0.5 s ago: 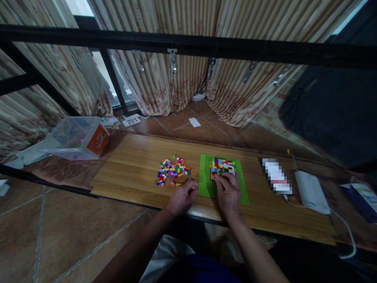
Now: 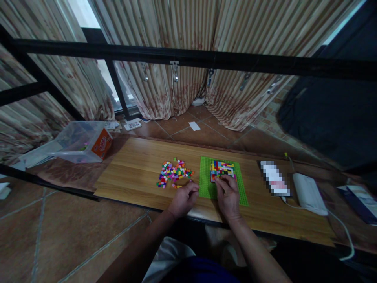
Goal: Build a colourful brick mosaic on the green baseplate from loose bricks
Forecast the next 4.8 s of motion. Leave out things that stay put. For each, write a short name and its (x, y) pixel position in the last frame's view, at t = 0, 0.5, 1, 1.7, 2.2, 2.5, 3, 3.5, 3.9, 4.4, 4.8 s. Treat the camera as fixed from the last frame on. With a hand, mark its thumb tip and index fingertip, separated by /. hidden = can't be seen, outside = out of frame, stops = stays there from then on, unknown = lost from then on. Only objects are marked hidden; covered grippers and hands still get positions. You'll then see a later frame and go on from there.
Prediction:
small yellow brick: (179, 186) (179, 186) (179, 186) hidden hidden hidden hidden hidden hidden hidden (189, 181)
left hand: (198, 193)/(200, 194) (198, 193)/(200, 194) (173, 193)/(175, 186) (183, 187)/(184, 189) (182, 186)/(183, 186) (182, 186)/(183, 186) (182, 185)/(183, 186) (182, 186)/(183, 187) (182, 186)/(183, 186) (179, 184)/(182, 184) (188, 184)/(189, 183)
right hand: (218, 183)/(214, 179) (218, 185)/(213, 178) (192, 185)/(189, 183) (213, 187)/(210, 186) (221, 180)/(218, 179) (219, 179)/(216, 179) (219, 178)/(217, 177) (221, 181)/(217, 179) (220, 183)/(214, 179) (222, 186)/(217, 179) (205, 195)/(201, 191)

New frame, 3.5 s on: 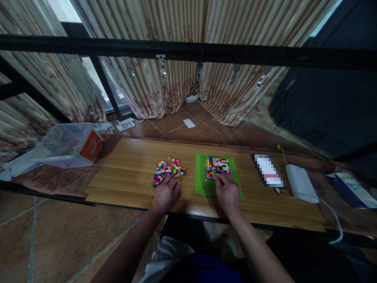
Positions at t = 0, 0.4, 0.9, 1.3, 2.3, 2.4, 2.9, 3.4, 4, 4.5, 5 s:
small pink brick: hidden hidden hidden (186, 188) (203, 191) (204, 191) (205, 191) (217, 177) (214, 176) hidden hidden
small orange brick: hidden hidden hidden (183, 185) (193, 199) hidden hidden hidden hidden hidden hidden
small yellow brick: hidden hidden hidden (183, 180) (193, 196) hidden hidden hidden hidden hidden hidden
left hand: (178, 185)/(179, 186) (178, 185)/(180, 185) (175, 183)/(177, 183) (183, 182)/(184, 182) (198, 187)/(200, 190) (204, 191)/(201, 192) (206, 191)/(204, 194) unknown
right hand: (217, 177)/(213, 176) (216, 179)/(210, 176) (217, 182)/(212, 175) (201, 193)/(197, 189) (206, 191)/(205, 193) (208, 191)/(206, 193) (207, 193)/(204, 194) (220, 179)/(215, 178) (216, 176)/(212, 176) (220, 178)/(214, 175) (218, 179)/(211, 175)

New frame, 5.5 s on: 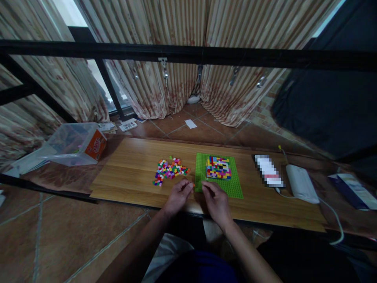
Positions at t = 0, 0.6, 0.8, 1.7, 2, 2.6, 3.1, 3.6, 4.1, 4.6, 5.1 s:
small orange brick: (194, 186) (195, 188) (206, 183) (217, 174) hidden hidden hidden hidden hidden hidden hidden
small yellow brick: hidden hidden hidden hidden hidden (185, 192) (185, 188) (192, 188) (206, 185) (220, 182) (220, 175)
left hand: (194, 184)/(192, 190) (195, 185)/(194, 193) (195, 185)/(195, 191) (194, 186)/(194, 191) (194, 187)/(195, 191) (188, 180)/(192, 184) (177, 175)/(189, 177) (193, 184)/(193, 187) (196, 187)/(193, 195) stops
right hand: (206, 187)/(201, 182) (198, 188)/(194, 187) (210, 184)/(206, 183) (220, 176)/(216, 174) (220, 178)/(215, 174) (222, 179)/(218, 173) (186, 193)/(184, 189) (194, 190)/(190, 191) (197, 190)/(194, 194) (221, 184)/(217, 181) (222, 176)/(218, 173)

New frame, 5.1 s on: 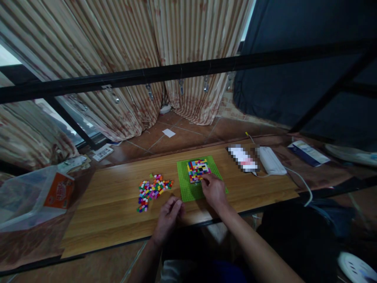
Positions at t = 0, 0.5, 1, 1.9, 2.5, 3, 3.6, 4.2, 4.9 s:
small yellow brick: (202, 179) (201, 179) (202, 176) (188, 184) (190, 179) (200, 186) (200, 178) stops
right hand: (204, 180)/(200, 178) (202, 178)/(200, 179) (203, 176)/(201, 177) (195, 188)/(190, 186) (192, 187)/(190, 188) (200, 187)/(200, 185) (201, 178)/(199, 177) (201, 177)/(200, 175) (199, 174)/(202, 176)

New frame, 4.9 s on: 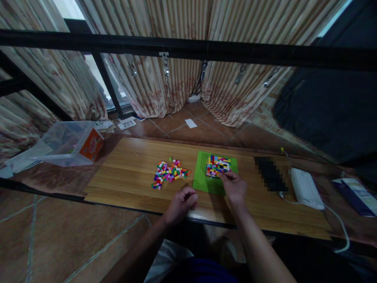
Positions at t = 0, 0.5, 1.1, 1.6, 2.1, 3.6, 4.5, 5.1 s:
green baseplate with brick mosaic: (216, 173) (216, 173) (216, 173) (216, 173) (217, 183) (219, 185) stops
small yellow brick: (220, 174) (220, 174) (199, 196) (226, 193) (237, 192) (224, 188) hidden hidden
left hand: (198, 195)/(196, 200) (198, 196)/(197, 199) (201, 193)/(198, 200) (210, 195)/(216, 186) (214, 217)/(219, 202) (212, 197)/(219, 184) (209, 198)/(223, 186) (211, 201)/(224, 187)
right hand: (219, 172)/(222, 175) (220, 175)/(218, 177) (200, 199)/(196, 199) (225, 193)/(223, 194) (240, 193)/(236, 193) (225, 188)/(223, 189) (227, 190)/(222, 188) (227, 195)/(223, 192)

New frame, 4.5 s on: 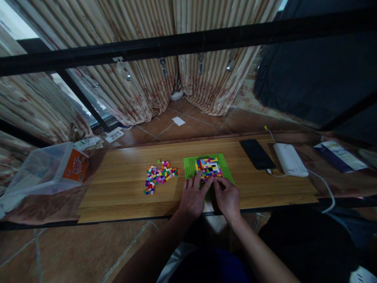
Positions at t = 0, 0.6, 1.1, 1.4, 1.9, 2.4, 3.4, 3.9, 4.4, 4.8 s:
small green brick: hidden hidden hidden hidden (176, 178) (185, 194) (209, 198) (215, 178) stops
small red brick: (178, 169) (178, 169) (178, 169) (179, 171) hidden hidden (202, 205) (187, 192) stops
left hand: (202, 191)/(213, 177) (204, 194)/(213, 178) (161, 195)/(158, 180) (147, 189)/(142, 176) (159, 186)/(154, 174) (188, 199)/(191, 196) (200, 205)/(203, 208) (187, 194)/(188, 195) stops
right hand: (215, 180)/(212, 179) (216, 185)/(213, 182) (184, 188)/(180, 182) (185, 174)/(177, 169) (180, 178)/(176, 179) (190, 198)/(186, 196) (212, 196)/(208, 199) (218, 180)/(215, 179) stops

